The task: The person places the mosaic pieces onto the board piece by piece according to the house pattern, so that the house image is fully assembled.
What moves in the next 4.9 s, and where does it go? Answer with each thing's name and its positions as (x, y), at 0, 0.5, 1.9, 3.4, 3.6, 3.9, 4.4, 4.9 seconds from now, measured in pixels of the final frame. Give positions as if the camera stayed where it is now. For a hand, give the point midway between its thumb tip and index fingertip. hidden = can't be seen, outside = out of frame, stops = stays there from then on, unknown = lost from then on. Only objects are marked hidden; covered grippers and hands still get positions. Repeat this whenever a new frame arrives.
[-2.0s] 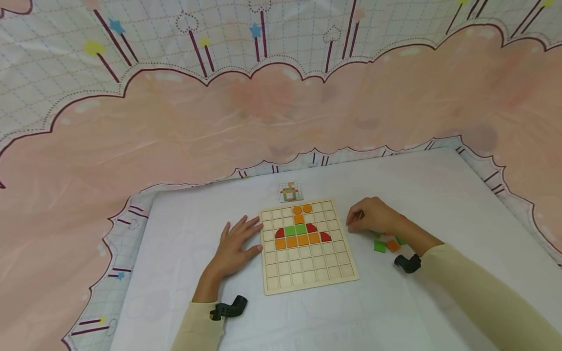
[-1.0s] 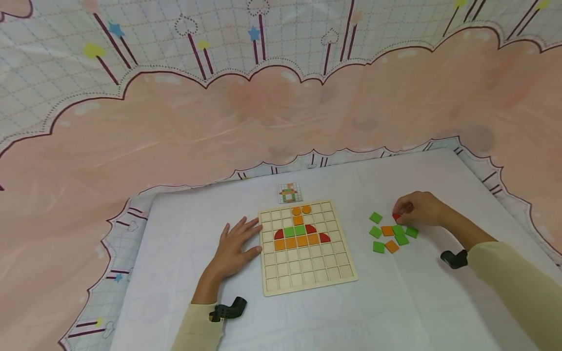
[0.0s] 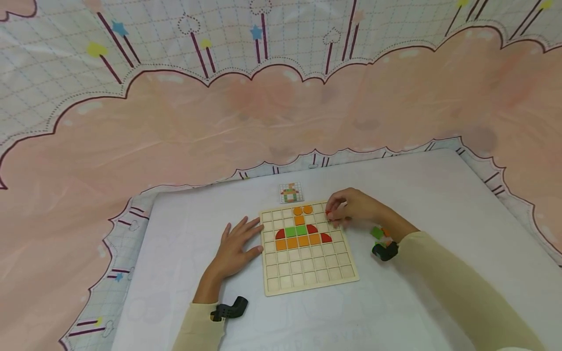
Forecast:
red quarter-circle tile: (329, 214) (292, 229) (270, 248) stops
green square tile: (377, 218) (377, 218) (377, 218) (377, 218) (377, 218) (377, 217) (374, 219) (346, 227)
right hand: (321, 216) (286, 229) (266, 245) (345, 216) (366, 217) (369, 219) (368, 217) (340, 224)

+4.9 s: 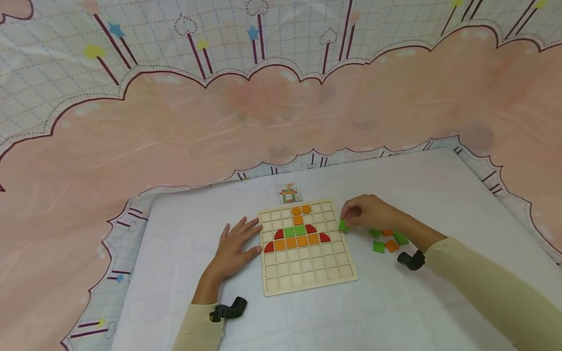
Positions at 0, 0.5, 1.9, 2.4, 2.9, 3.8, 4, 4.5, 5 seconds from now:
green square tile: (344, 226) (319, 244) (316, 251) stops
green square tile: (375, 233) (375, 233) (375, 233) (375, 233) (374, 231) (368, 228) (357, 225) (325, 232) (298, 244)
right hand: (338, 223) (312, 241) (320, 243) (353, 226) (367, 231) (362, 226) (350, 224) (318, 229) (292, 240)

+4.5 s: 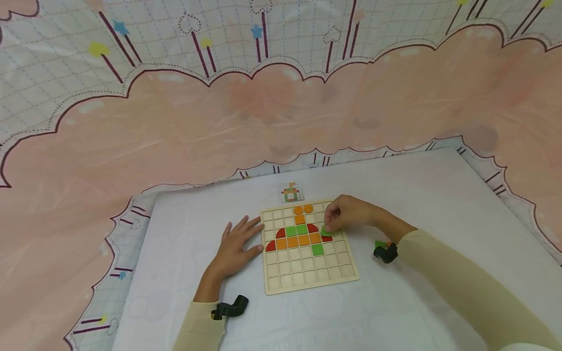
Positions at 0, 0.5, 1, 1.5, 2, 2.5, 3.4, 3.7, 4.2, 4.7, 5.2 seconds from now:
green square tile: (327, 231) (300, 243) (283, 254) stops
green square tile: (400, 229) (400, 229) (400, 229) (400, 229) (400, 229) (400, 229) (400, 228) (400, 227) (400, 228) (395, 222) (361, 229)
right hand: (320, 228) (294, 239) (278, 249) (277, 253) (284, 253) (308, 243) (371, 231) (388, 230) (393, 231) (387, 224) (356, 229)

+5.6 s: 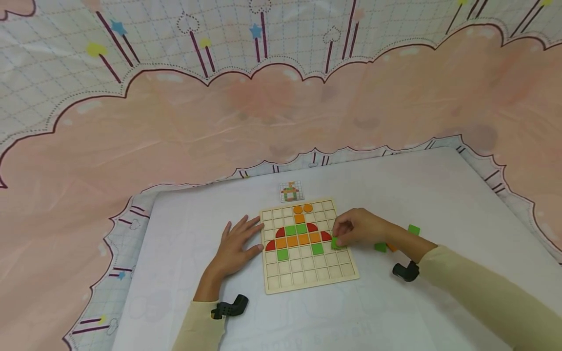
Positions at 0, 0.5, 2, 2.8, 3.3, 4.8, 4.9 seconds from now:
green square tile: (336, 243) (323, 255) (319, 262) stops
green square tile: (414, 230) (414, 230) (414, 230) (414, 230) (414, 231) (362, 225) (354, 227)
right hand: (330, 242) (317, 253) (317, 260) (368, 226) (399, 224) (355, 227) (347, 229)

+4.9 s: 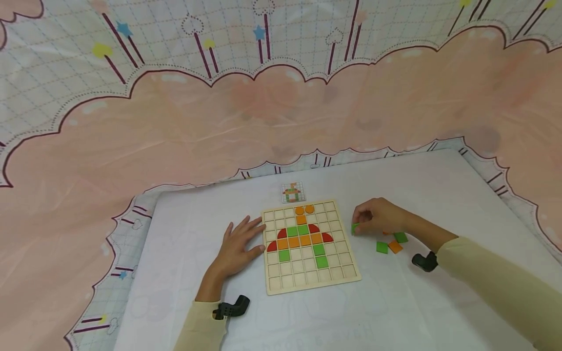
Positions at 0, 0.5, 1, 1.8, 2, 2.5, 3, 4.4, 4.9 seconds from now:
green square tile: (356, 228) (317, 245) (292, 263) (286, 268) stops
right hand: (349, 230) (312, 242) (286, 259) (280, 266) (281, 266) (285, 265) (315, 251) (372, 246) (366, 243)

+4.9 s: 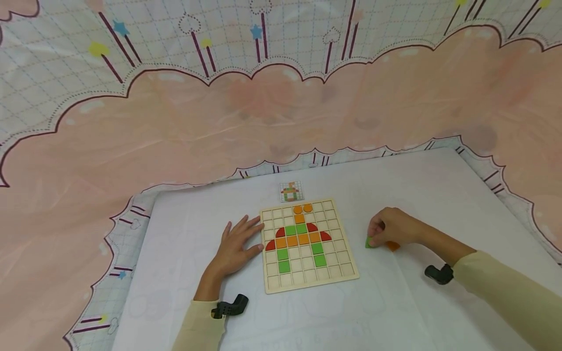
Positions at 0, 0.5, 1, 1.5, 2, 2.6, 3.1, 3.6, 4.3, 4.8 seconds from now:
green square tile: (370, 243) (335, 248) (293, 264) (284, 279) stops
right hand: (364, 242) (329, 246) (289, 262) (279, 276) (280, 278) (282, 277) (301, 261) (349, 230) (375, 230) (371, 229)

